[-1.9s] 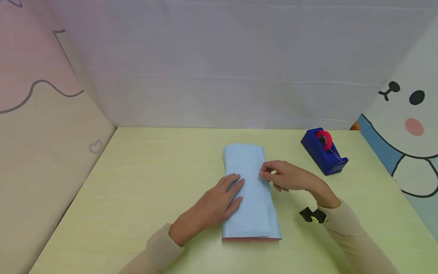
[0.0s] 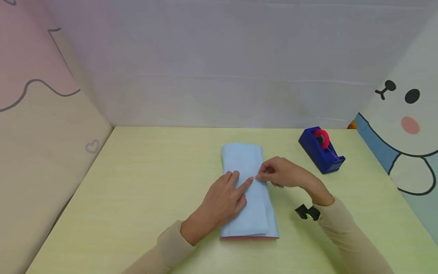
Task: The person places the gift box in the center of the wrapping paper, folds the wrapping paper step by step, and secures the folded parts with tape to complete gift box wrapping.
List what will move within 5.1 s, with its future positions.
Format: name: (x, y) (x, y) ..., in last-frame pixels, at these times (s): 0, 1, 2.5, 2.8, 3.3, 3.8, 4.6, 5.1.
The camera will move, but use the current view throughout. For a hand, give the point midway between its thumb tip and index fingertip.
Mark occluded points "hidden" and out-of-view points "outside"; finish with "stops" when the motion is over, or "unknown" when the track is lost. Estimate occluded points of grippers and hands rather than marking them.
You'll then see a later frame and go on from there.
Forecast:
right hand: (259, 180) (261, 172) stops

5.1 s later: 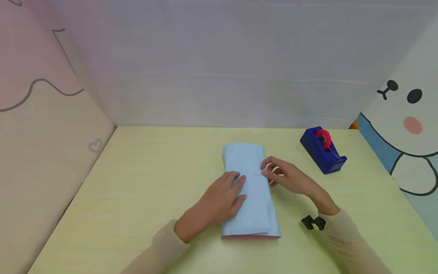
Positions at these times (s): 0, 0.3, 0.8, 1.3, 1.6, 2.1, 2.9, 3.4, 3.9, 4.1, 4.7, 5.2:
left hand: (243, 187) (241, 190) (241, 189) (241, 187) (240, 189) (239, 192) (236, 193) (235, 192) stops
right hand: (262, 172) (263, 174) (264, 177) (262, 181) (261, 184) (260, 190) (259, 194) (256, 195) (255, 195) (256, 195) (260, 195) (260, 192)

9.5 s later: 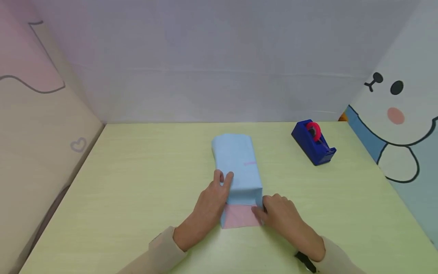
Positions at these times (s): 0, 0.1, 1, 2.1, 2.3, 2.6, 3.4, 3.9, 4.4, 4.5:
right hand: (261, 213) (261, 215) (260, 218) (250, 185) stops

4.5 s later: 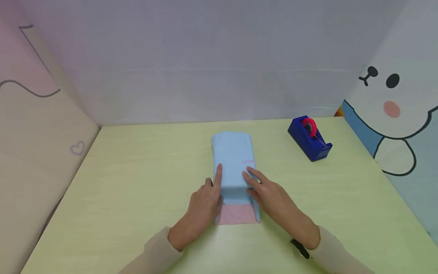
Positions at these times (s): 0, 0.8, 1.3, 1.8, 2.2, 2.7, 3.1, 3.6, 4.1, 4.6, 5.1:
left hand: (219, 181) (229, 182) stops
right hand: (245, 184) (245, 184) (252, 188) (255, 201) (251, 204) (246, 202) (245, 204) (242, 208) (241, 209) (240, 205) (245, 211)

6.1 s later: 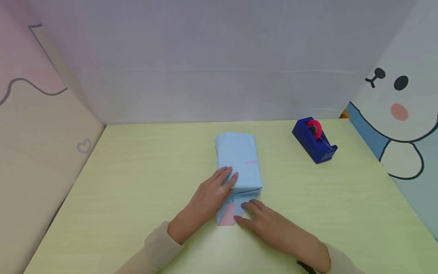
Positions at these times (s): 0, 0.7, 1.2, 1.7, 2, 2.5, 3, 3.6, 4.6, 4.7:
left hand: (234, 184) (234, 184) (234, 184) (230, 184) (217, 188) (216, 201) (221, 207) (227, 202) (233, 204) (233, 205)
right hand: (243, 220) (248, 199) (254, 189) (248, 188) stops

